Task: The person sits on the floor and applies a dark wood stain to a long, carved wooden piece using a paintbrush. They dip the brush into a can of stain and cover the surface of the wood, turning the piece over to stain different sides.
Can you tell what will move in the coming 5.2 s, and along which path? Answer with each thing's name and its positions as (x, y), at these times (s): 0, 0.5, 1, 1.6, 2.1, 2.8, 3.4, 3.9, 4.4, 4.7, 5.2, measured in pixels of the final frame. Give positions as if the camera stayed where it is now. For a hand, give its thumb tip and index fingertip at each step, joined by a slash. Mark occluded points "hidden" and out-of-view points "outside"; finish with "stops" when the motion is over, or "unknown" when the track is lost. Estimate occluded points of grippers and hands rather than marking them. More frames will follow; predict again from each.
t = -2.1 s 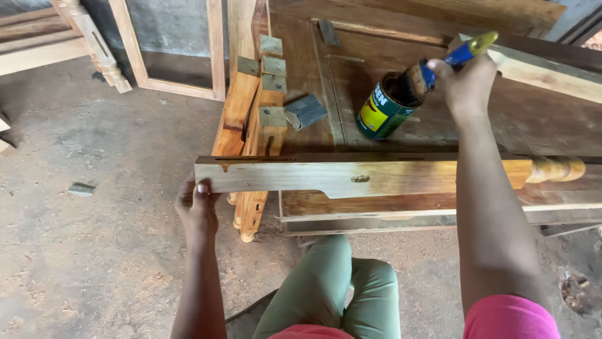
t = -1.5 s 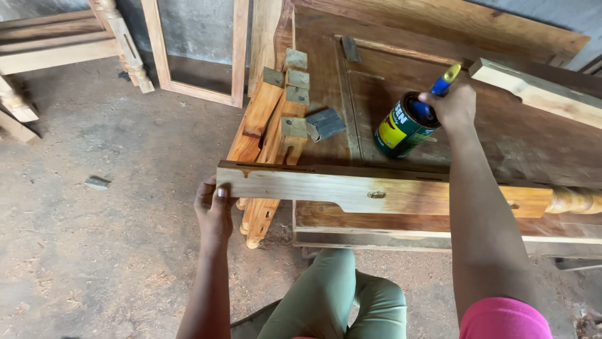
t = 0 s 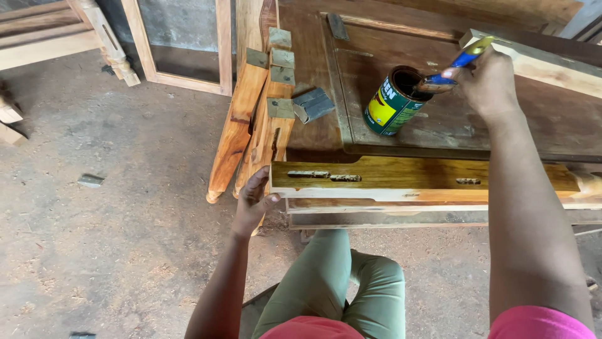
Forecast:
paintbrush with blue handle: (448, 73) (459, 64) (445, 65) (471, 85) (451, 200) (320, 237) (324, 241) (319, 238) (422, 254) (395, 247) (304, 255)
long carved wooden leg with slots: (437, 181) (424, 186) (424, 186) (424, 186) (424, 186) (424, 186) (424, 186) (424, 186) (419, 187) (419, 189) (414, 189)
left hand: (279, 197)/(272, 168) (265, 202)/(262, 168) (272, 201)/(263, 173) (267, 199)/(265, 174) (259, 192)/(258, 171) (227, 184)/(229, 167) (221, 183)/(223, 167) (223, 182)/(227, 166) (250, 186)/(257, 179) (239, 182)/(257, 182) (228, 181)/(251, 173)
right hand: (443, 73)/(464, 68) (461, 60)/(477, 52) (446, 59)/(463, 48) (499, 88)/(498, 92) (468, 217)/(472, 219) (322, 254)/(330, 251) (326, 255)/(330, 255) (322, 255)/(327, 258) (418, 269)/(428, 271) (388, 260)/(393, 261) (294, 273)/(298, 278)

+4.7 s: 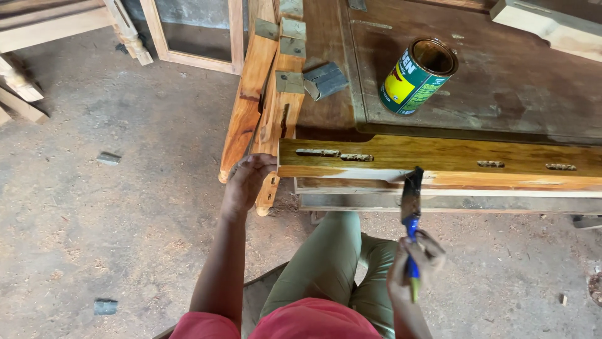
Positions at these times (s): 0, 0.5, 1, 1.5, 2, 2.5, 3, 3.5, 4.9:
paintbrush with blue handle: (412, 226) (317, 231) (337, 220) (388, 234) (323, 227) (452, 230) (371, 223) (465, 236) (463, 231)
long carved wooden leg with slots: (442, 162) (437, 162) (440, 161) (447, 160) (449, 163) (469, 157) (468, 156) (475, 151) (456, 159)
left hand: (251, 157)/(269, 157) (240, 156)/(263, 148) (236, 154)/(263, 147) (232, 152)/(263, 143) (226, 155)/(265, 143) (225, 153)/(265, 143) (222, 153)/(262, 145) (221, 151)/(260, 140) (279, 161)/(278, 152)
right hand: (404, 239)/(409, 240) (307, 249)/(311, 254) (329, 241)/(335, 245) (380, 254)/(385, 262) (316, 245)/(322, 247) (439, 239)/(445, 246) (355, 237)/(361, 243) (449, 248)/(454, 255) (456, 242)/(460, 247)

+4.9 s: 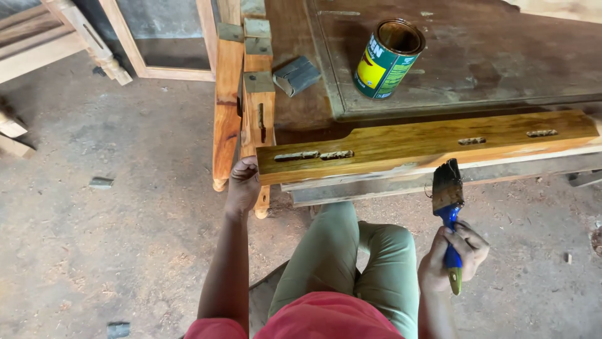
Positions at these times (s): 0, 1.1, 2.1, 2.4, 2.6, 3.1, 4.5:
paintbrush with blue handle: (450, 218) (409, 216) (381, 229) (415, 227) (379, 228) (329, 239) (505, 213)
long carved wooden leg with slots: (431, 147) (438, 148) (447, 145) stops
left hand: (263, 170)/(260, 161) (270, 172)/(263, 168) stops
right hand: (444, 229)/(448, 234) (390, 228)/(398, 235) (370, 244)/(375, 255) (400, 240)/(403, 252) (360, 243)/(366, 251) (316, 266)/(324, 275) (500, 223)/(504, 227)

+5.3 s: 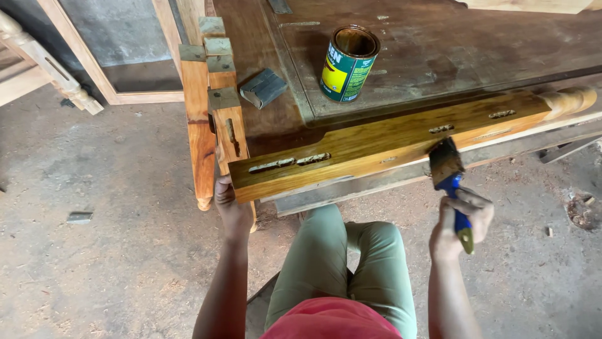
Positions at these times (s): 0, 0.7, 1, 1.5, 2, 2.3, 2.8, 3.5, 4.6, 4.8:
paintbrush with blue handle: (452, 188) (432, 190) (438, 199) (519, 155) (499, 176) (521, 157) (476, 185) (523, 197) (517, 192) (517, 191)
long carved wooden leg with slots: (407, 141) (402, 145) (402, 143) (395, 143) (404, 142) (400, 146) (395, 144) stops
left hand: (246, 184)/(237, 179) (243, 183)/(233, 175) (240, 181)/(233, 172) (234, 191)/(224, 178) (222, 192)/(211, 179) (226, 195)/(218, 186) (215, 194)/(198, 177) (202, 199)/(187, 190) (222, 121)/(206, 78) (194, 110)/(179, 66)
right hand: (452, 200)/(453, 204) (429, 199)/(432, 204) (434, 210)/(438, 216) (519, 158)/(522, 160) (495, 185)/(500, 190) (520, 160)/(521, 164) (475, 196)/(479, 204) (521, 209)/(532, 215) (528, 209)/(524, 196) (531, 206)/(522, 192)

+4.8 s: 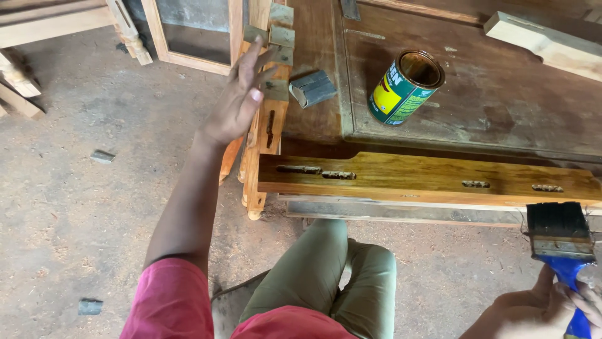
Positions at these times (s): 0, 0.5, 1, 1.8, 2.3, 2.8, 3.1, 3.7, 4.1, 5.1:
paintbrush with blue handle: (566, 268) (570, 243) (575, 218) (495, 239) (498, 232) (491, 233) (493, 235) (512, 217) (430, 223) (341, 247)
long carved wooden leg with slots: (433, 180) (433, 180) (433, 180) (433, 180) (433, 180) (440, 176) (440, 178) (439, 169) (439, 169) (428, 177)
left hand: (260, 86)/(257, 37) (255, 95)/(260, 59) (260, 191)/(245, 150) (245, 178)/(238, 151) (271, 184)/(246, 146) (263, 175)/(263, 151) (267, 177)/(269, 154) (278, 207)/(264, 171) (282, 203)/(263, 171) (187, 164)/(206, 152)
right hand: (578, 290)/(572, 272) (579, 269)/(584, 270) (600, 242)/(590, 236) (508, 243)/(500, 223) (505, 222)/(469, 195) (496, 229)/(472, 199) (499, 228)/(473, 200) (526, 218)/(510, 195) (456, 237)/(466, 237) (351, 265)/(361, 263)

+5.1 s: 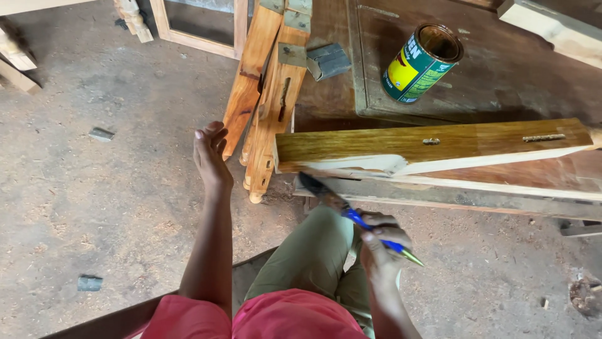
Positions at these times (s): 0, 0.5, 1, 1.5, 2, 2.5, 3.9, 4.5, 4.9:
paintbrush with blue handle: (356, 217) (346, 211) (351, 204) (405, 222) (361, 215) (334, 229) (413, 219) (357, 222) (360, 225)
left hand: (197, 133)/(216, 124) (205, 139)/(219, 131) (213, 146)/(226, 142) (221, 163)/(231, 162) (221, 192)/(226, 196) (230, 206)/(227, 211) (231, 221)/(225, 226) stops
right hand: (365, 234)/(376, 232) (355, 229)/(366, 227) (359, 223)/(371, 221) (402, 240)/(414, 236) (353, 225)/(359, 227) (332, 242)/(340, 248) (407, 236)/(412, 237) (350, 238)/(360, 244) (356, 238)/(362, 247)

